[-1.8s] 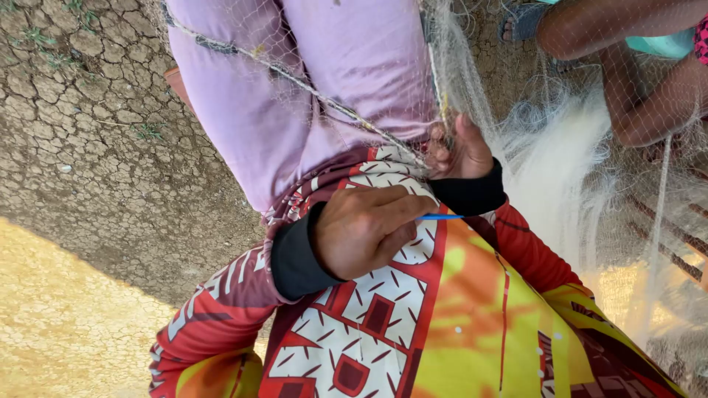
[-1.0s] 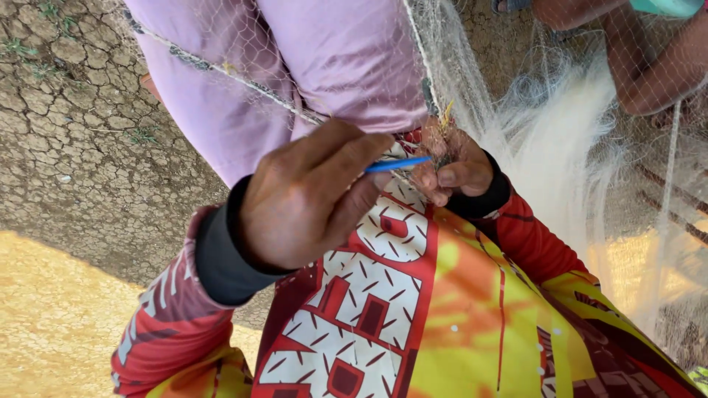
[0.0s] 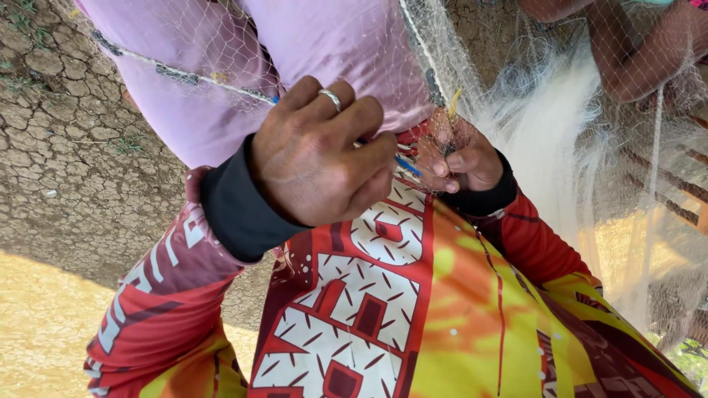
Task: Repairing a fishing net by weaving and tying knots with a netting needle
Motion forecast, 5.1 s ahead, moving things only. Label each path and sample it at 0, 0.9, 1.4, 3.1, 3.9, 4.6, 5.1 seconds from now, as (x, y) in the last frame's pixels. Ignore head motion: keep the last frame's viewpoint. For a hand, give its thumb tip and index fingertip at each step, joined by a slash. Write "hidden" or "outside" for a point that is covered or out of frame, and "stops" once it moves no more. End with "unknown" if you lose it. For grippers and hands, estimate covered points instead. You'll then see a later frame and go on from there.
blue netting needle: (360, 144) (402, 167) (420, 179) (540, 136) (379, 140) (342, 302) (347, 154)
fishing net with weighted rope: (442, 83) (440, 84) (438, 87) (218, 79) (444, 72) (444, 69) (429, 82)
left hand: (385, 156)/(378, 140) (390, 164)/(408, 135) (435, 182)/(479, 168) (464, 132)/(475, 110) (367, 142)/(372, 119) (370, 275)/(377, 254) (352, 188)/(359, 161)
right hand: (452, 164)/(448, 142) (447, 163)/(427, 153) (438, 187)/(427, 161) (429, 139)/(416, 80) (426, 143)/(415, 77) (419, 149)/(412, 78) (398, 177)/(393, 102)

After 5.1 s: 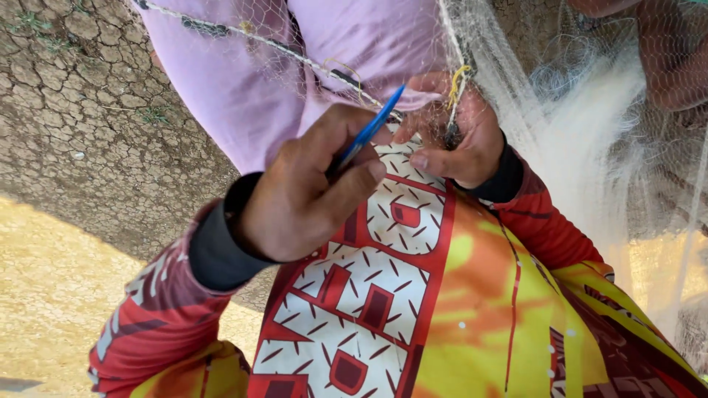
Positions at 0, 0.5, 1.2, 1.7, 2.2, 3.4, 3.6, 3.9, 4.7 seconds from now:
blue netting needle: (368, 130) (397, 93) (521, 240) (462, 212) (417, 133) (314, 328) (165, 226) (152, 128) (356, 122)
fishing net with weighted rope: (459, 64) (467, 68) (450, 61) (471, 60) (468, 62) (467, 53) (465, 53) (460, 52) (484, 68)
left hand: (371, 167)/(381, 139) (366, 115)/(397, 82) (489, 239)/(512, 214) (437, 216)/(458, 196) (393, 139)/(407, 134) (349, 314)/(351, 291) (228, 221)/(255, 203) (206, 150)/(213, 106) (339, 127)/(347, 97)
right hand: (417, 163)/(419, 84) (420, 157)/(426, 93) (428, 138)/(486, 56) (478, 133)/(457, 123) (482, 137)/(458, 127) (440, 131)/(476, 76) (440, 130)/(472, 79) (454, 113)/(470, 52) (484, 136)/(473, 138)

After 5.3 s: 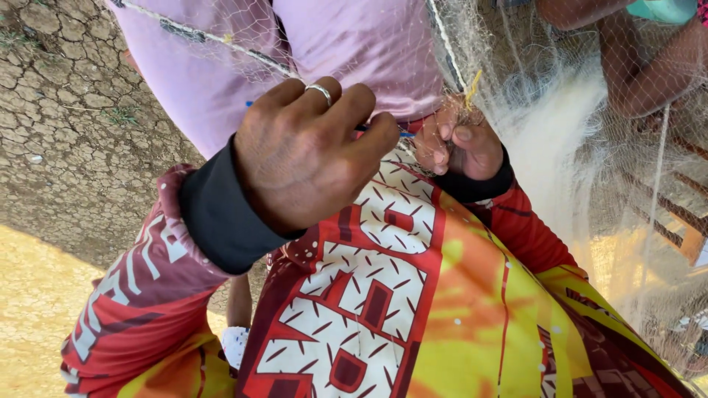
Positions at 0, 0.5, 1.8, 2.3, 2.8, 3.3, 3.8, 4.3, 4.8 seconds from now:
blue netting needle: (363, 128) (418, 173) (368, 146) (376, 147) (418, 231) (460, 238) (384, 134) (402, 134) (398, 123)
fishing net with weighted rope: (462, 75) (452, 73) (450, 68) (449, 64) (453, 58) (465, 56) (473, 52) (482, 51) (489, 49)
left hand: (377, 128)/(368, 121) (437, 166)/(460, 153) (362, 161)/(371, 142) (372, 152)/(384, 136) (423, 248)/(447, 243) (437, 238)/(456, 231) (372, 152)/(389, 132) (385, 150)/(408, 122) (383, 136)/(409, 115)
right hand: (456, 134)/(449, 136) (436, 132)/(428, 141) (428, 136)/(425, 128) (428, 142)/(425, 134) (427, 132)/(428, 123) (447, 150)/(437, 131) (471, 136)/(451, 129) (479, 129)/(457, 131) (479, 133)/(459, 132)

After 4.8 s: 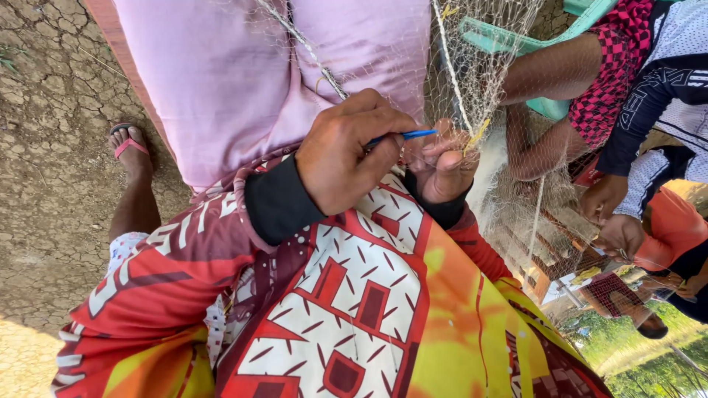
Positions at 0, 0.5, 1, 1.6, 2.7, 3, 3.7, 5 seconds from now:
blue netting needle: (405, 135) (362, 152) (347, 196) (356, 221) (380, 253) (442, 297) (349, 211) (397, 160)
fishing net with weighted rope: (469, 97) (470, 88) (456, 89) (460, 91) (463, 95) (459, 94) (468, 95) (459, 101)
left hand: (388, 144)/(416, 130) (360, 162)/(376, 156) (348, 201)/(337, 198) (373, 234)/(383, 230) (389, 238)/(397, 205) (454, 286)/(443, 256) (351, 181)/(354, 184) (399, 135)/(400, 116)
right hand: (452, 161)/(432, 158) (440, 146)/(437, 125) (432, 160)/(432, 151) (421, 173)/(429, 156) (436, 156)/(425, 156) (402, 167)/(412, 157) (432, 150)/(427, 135) (445, 173)/(424, 176)

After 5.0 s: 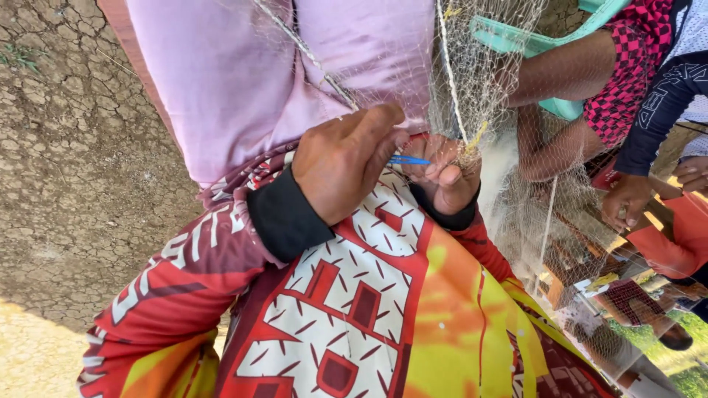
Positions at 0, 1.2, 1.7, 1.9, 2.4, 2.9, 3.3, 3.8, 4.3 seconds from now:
blue netting needle: (403, 160) (221, 69) (339, 168) (335, 219) (409, 250) (407, 252) (402, 244) (406, 243) (420, 247)
fishing net with weighted rope: (467, 97) (471, 93) (467, 96) (462, 96) (455, 103) (454, 107) (450, 111) (442, 111) (454, 116)
left hand: (404, 135)/(405, 116) (258, 87)/(274, 69) (318, 168)/(350, 138) (319, 205)/(344, 188) (403, 221)/(398, 231) (399, 226)/(393, 232) (396, 217)/(397, 219) (400, 220)/(399, 226) (402, 230)/(408, 231)
right hand: (453, 172)/(433, 175) (437, 152)/(434, 145) (430, 160)/(433, 148) (425, 154)/(424, 145) (428, 162)/(418, 163) (427, 165)/(418, 169) (421, 175)/(410, 165) (413, 179)/(405, 170) (407, 187)/(407, 173)

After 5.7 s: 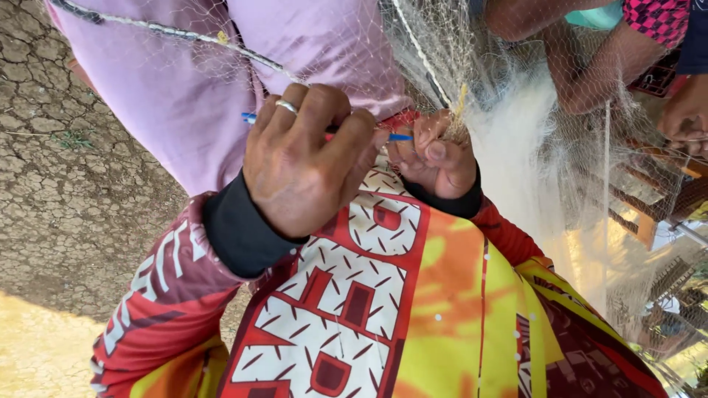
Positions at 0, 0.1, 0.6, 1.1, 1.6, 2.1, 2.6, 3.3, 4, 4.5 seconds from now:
blue netting needle: (354, 132) (362, 127) (435, 138) (269, 158) (359, 245) (405, 262) (365, 133) (377, 116) (379, 117) (372, 127)
fishing net with weighted rope: (448, 77) (446, 78) (433, 79) (437, 70) (432, 74) (435, 79) (440, 76) (437, 79) (429, 79) (423, 84)
left hand: (380, 128)/(368, 117) (387, 126)/(378, 113) (429, 151)/(437, 118) (284, 175)/(287, 155) (334, 246)/(362, 226) (385, 251)/(395, 254) (356, 137)/(368, 109) (387, 134)/(392, 138) (388, 146)/(394, 145) (361, 116)/(342, 115)
right hand: (432, 151)/(430, 139) (434, 152)/(432, 139) (427, 140)/(413, 144) (413, 129)/(411, 123) (410, 137)/(407, 133) (424, 152)/(414, 143) (436, 141)/(427, 135) (428, 138)/(419, 135) (420, 153)/(415, 155) (409, 155)/(405, 152)

